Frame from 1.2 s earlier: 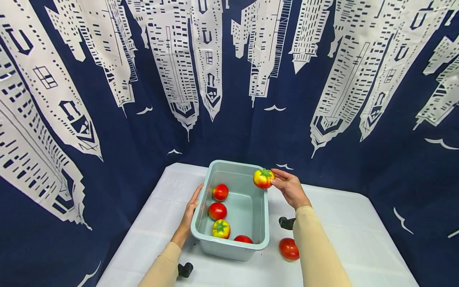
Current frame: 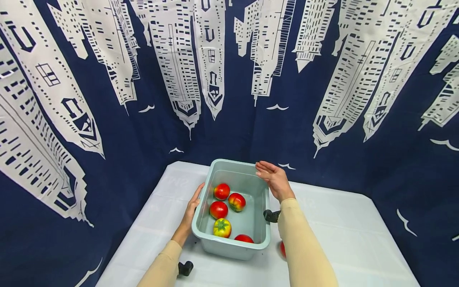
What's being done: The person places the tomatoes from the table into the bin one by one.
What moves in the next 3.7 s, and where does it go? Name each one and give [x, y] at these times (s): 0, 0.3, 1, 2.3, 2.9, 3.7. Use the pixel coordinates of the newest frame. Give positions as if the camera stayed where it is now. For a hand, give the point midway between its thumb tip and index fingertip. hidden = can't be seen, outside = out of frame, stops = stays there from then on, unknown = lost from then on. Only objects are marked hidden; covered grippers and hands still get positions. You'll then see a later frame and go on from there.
red tomato: [284, 250] [284, 250] [284, 250] [291, 250] [291, 246] [291, 201]
right hand: [264, 168] [271, 169] [294, 181] [300, 239] [301, 237] [303, 193]

